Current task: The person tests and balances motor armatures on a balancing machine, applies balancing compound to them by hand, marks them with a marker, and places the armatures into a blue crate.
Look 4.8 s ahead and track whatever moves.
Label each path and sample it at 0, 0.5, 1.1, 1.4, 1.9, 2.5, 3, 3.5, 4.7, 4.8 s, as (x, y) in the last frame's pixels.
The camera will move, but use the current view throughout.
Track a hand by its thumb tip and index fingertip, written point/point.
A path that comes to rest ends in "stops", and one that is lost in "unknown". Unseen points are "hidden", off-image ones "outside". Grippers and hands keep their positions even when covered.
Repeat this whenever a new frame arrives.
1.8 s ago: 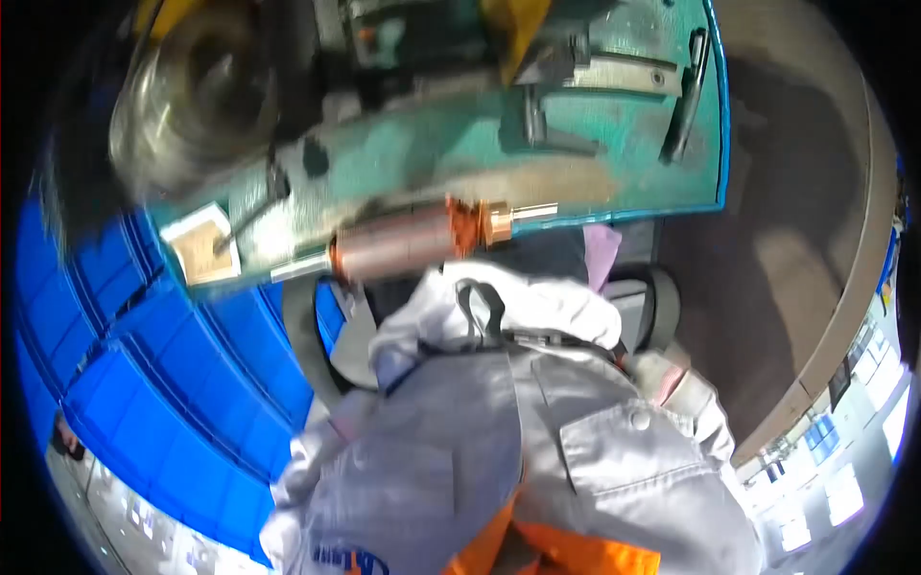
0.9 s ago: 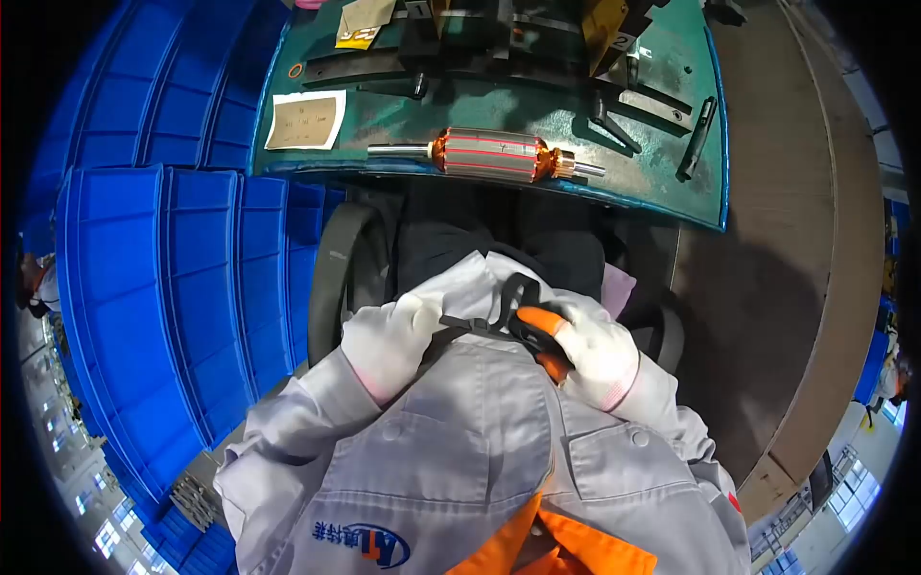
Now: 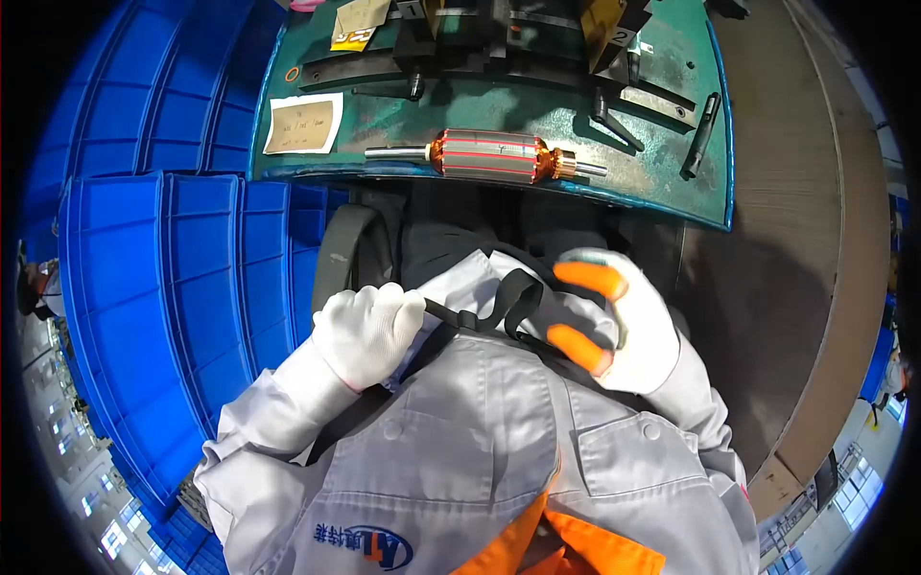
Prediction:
copper-wound motor armature: hidden hidden hidden hidden hidden hidden outside outside (180, 236) (187, 232)
copper-wound motor armature: (491, 155) (491, 155) (491, 155) (491, 155) (491, 155) (491, 155) (491, 155) (481, 162) outside outside
left hand: (402, 314)/(405, 303) (417, 332)/(417, 310) (359, 355)/(355, 354) (343, 408)/(336, 406) (358, 401)/(348, 392) (448, 360)/(449, 344) (370, 231)/(405, 188) unknown
right hand: (550, 342)/(551, 286) (460, 348)/(467, 305) (489, 338)/(491, 310) (499, 359)/(488, 324) (598, 312)/(593, 286) (540, 337)/(531, 313) (626, 300)/(601, 205) (499, 188)/(479, 150) outside outside

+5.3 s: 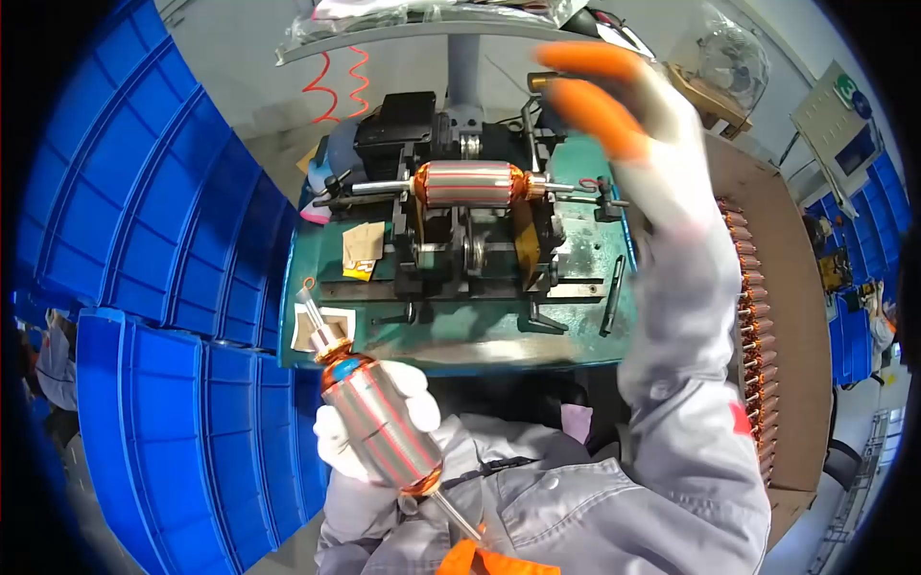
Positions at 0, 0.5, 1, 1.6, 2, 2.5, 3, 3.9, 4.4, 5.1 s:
copper-wound motor armature: (383, 424) (462, 414) (452, 402) (404, 435) (404, 442) (335, 478) (66, 440) (143, 457) (143, 457) hidden
white paper slip: hidden hidden hidden hidden hidden hidden (156, 499) (156, 499) (121, 492) hidden
left hand: (297, 427)/(394, 367) (431, 394)/(478, 359) (418, 430)/(468, 349) (415, 468)/(430, 441) (399, 462)/(420, 440) (374, 494)/(379, 482) (74, 424)/(75, 442) (140, 466)/(147, 482) (127, 486)/(130, 488) (357, 257)/(334, 239)
right hand: (543, 126)/(535, 83) (469, 351)/(438, 348) (501, 318)/(417, 311) (391, 388)/(365, 379) (364, 437)/(364, 435) (308, 449)/(282, 434) (389, 328)/(361, 364) (352, 412)/(359, 407) (363, 393)/(372, 406) (491, 455)/(463, 437)

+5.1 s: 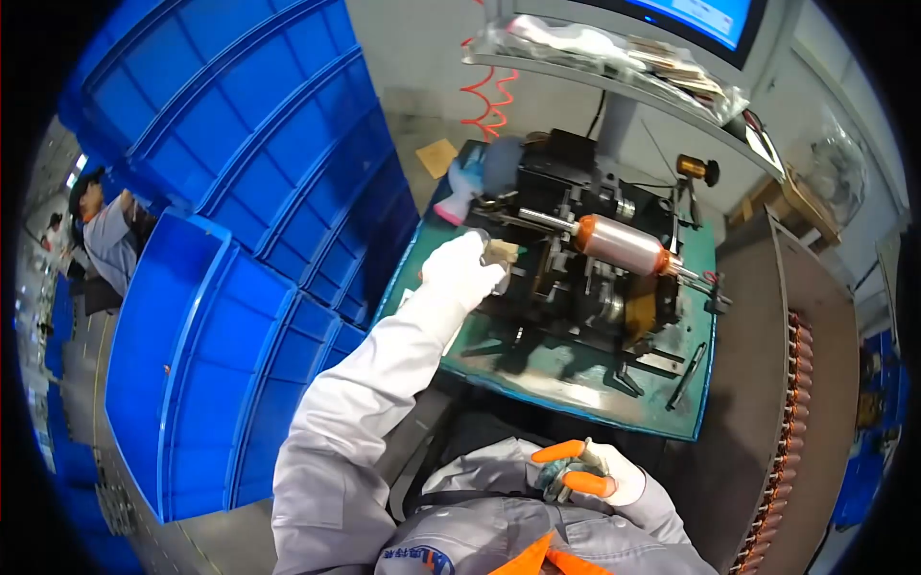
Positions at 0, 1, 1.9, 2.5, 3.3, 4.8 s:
lump of blue balancing putty: (573, 471) (663, 425) (588, 434) (549, 437) (627, 258) (608, 264)
left hand: (491, 270)/(472, 245) (436, 374)/(446, 303) (544, 433)/(557, 435) (549, 441)/(547, 443) (624, 271)/(640, 225) (608, 269)/(614, 252)
right hand: (561, 483)/(538, 461) (659, 429)/(678, 407) (591, 449)/(573, 417) (585, 454)/(589, 434) (685, 371)/(698, 357) (667, 292)/(667, 255)

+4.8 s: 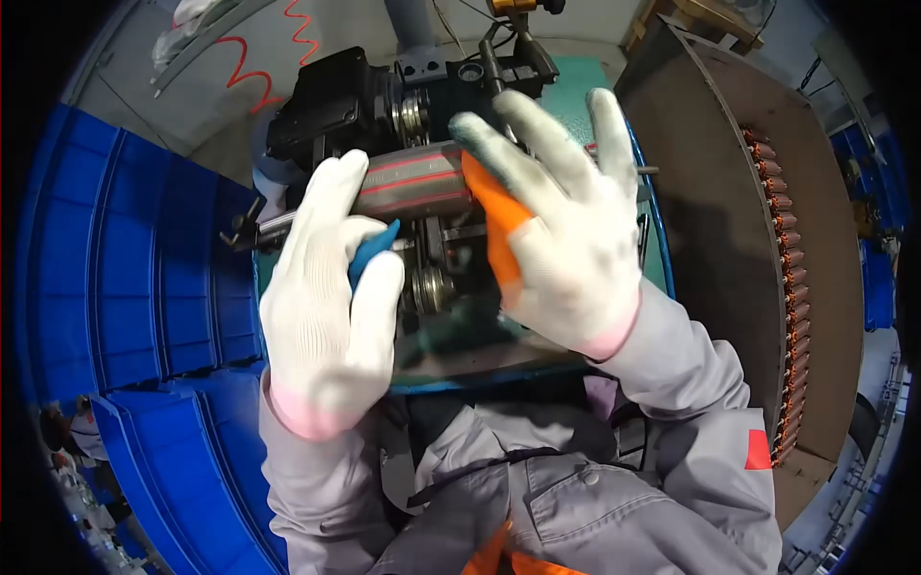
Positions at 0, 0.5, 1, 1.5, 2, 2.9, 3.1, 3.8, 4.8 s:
copper-wound motor armature: (414, 183) (418, 181) (393, 197) (393, 197) (416, 190) (368, 198) (385, 194) (394, 182) (400, 178)
lump of blue balancing putty: (371, 253) (379, 251) (353, 505) hidden hidden (356, 302) (387, 280) (381, 558) hidden
left hand: (377, 258)/(371, 226) (375, 263)/(369, 233) (289, 491)/(404, 487) (415, 532)/(451, 509) (386, 265)/(371, 254) (371, 330)/(351, 316) (399, 317)/(388, 296) (398, 574)/(414, 560) (567, 400)/(541, 392)
right hand: (519, 222)/(478, 169) (503, 248)/(493, 152) (471, 486)/(373, 509) (488, 558)/outside (645, 234)/(662, 207) (328, 219)/(283, 220) (367, 236)/(302, 226) (382, 265)/(347, 237) (793, 360)/(789, 371)

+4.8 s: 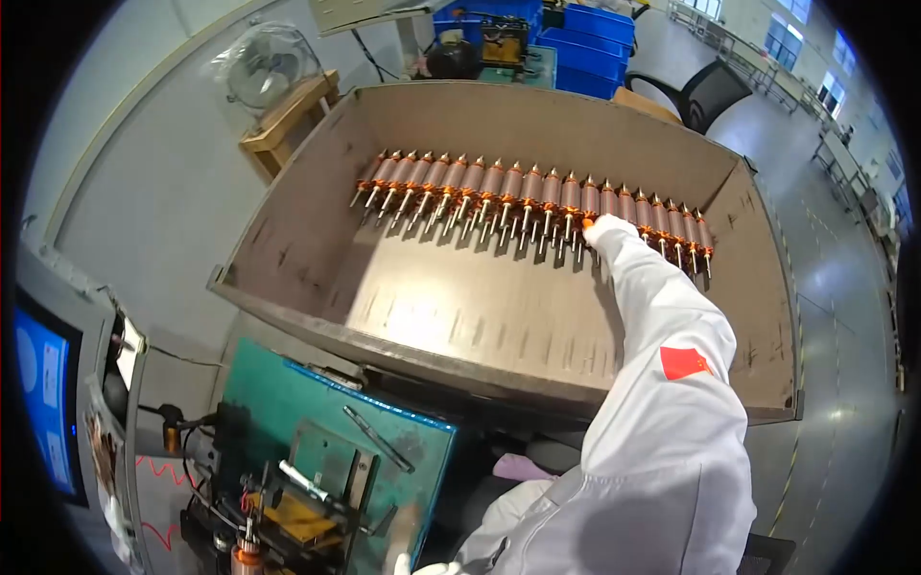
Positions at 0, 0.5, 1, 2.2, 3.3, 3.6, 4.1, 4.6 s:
copper-wound motor armature: hidden (679, 223) hidden outside outside outside outside outside
white marker pen: (307, 484) (307, 484) (307, 484) (300, 478) (384, 535) (381, 547) (384, 543) outside
left hand: (409, 563)/(420, 556) (449, 553)/(463, 542) unknown
right hand: (590, 225)/(603, 228) (656, 239)/(665, 246) unknown

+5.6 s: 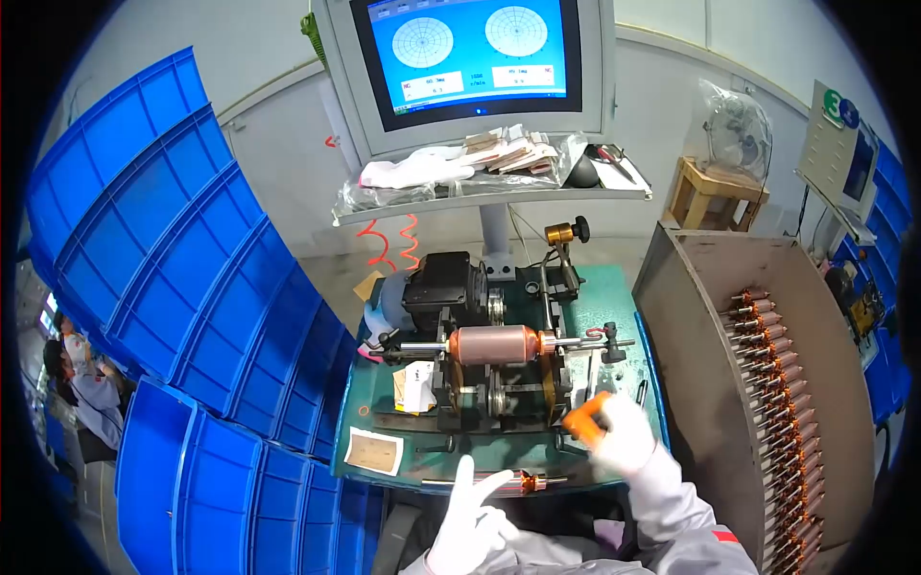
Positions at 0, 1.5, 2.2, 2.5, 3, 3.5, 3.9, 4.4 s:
lump of blue balancing putty: hidden hidden hidden (475, 374) (502, 453) (504, 466) hidden hidden
left hand: (500, 518)/(465, 459) (494, 444)/(475, 386) (505, 397)/(494, 331) (502, 369)/(489, 323) (451, 384)/(513, 364) (468, 407)/(510, 375) (509, 394)/(492, 342) (500, 404)/(488, 350)
right hand: (573, 425)/(582, 422) (636, 417)/(632, 429) (634, 405)/(631, 410) (601, 400)/(600, 386) (534, 443)/(527, 421) (562, 445)/(555, 429) (616, 378)/(627, 374) (549, 342)/(547, 322)

